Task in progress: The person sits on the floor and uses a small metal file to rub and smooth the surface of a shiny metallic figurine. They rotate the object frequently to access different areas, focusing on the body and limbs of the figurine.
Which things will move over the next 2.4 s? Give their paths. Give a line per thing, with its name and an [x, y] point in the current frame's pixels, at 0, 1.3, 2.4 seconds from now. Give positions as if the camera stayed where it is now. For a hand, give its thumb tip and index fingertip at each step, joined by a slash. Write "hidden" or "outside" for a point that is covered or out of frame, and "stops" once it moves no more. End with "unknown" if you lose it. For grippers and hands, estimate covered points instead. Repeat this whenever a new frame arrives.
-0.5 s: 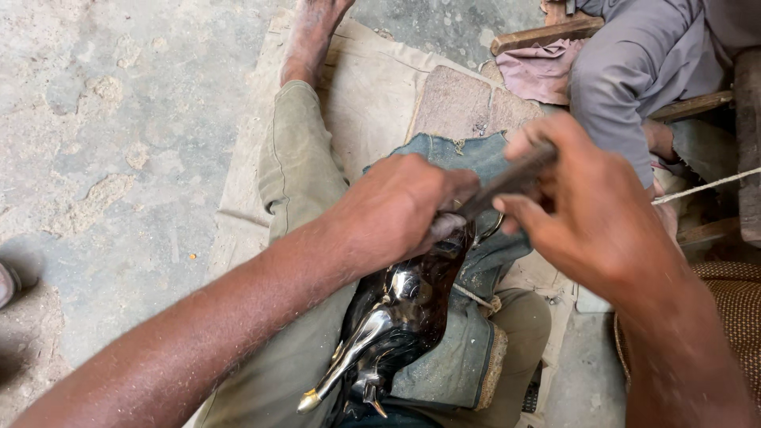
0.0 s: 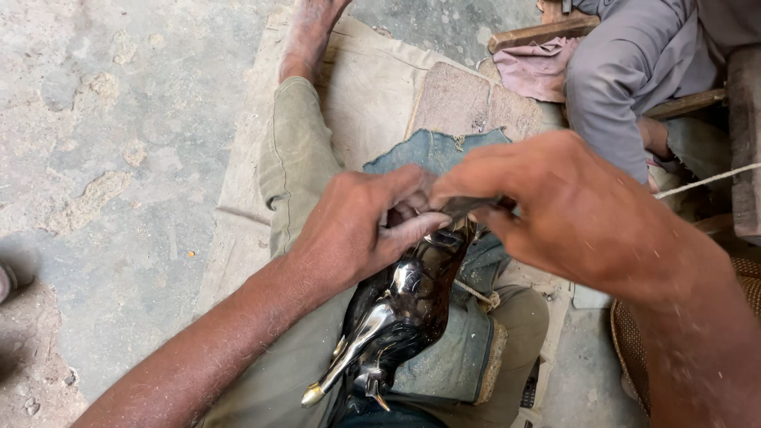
small metal file: [466, 207] [514, 361] [394, 380]
left hand: [443, 221]/[431, 202] [381, 412]/[369, 370] [434, 328]/[427, 232]
right hand: [461, 221]/[443, 207] [527, 381]/[524, 365] [391, 398]/[386, 357]

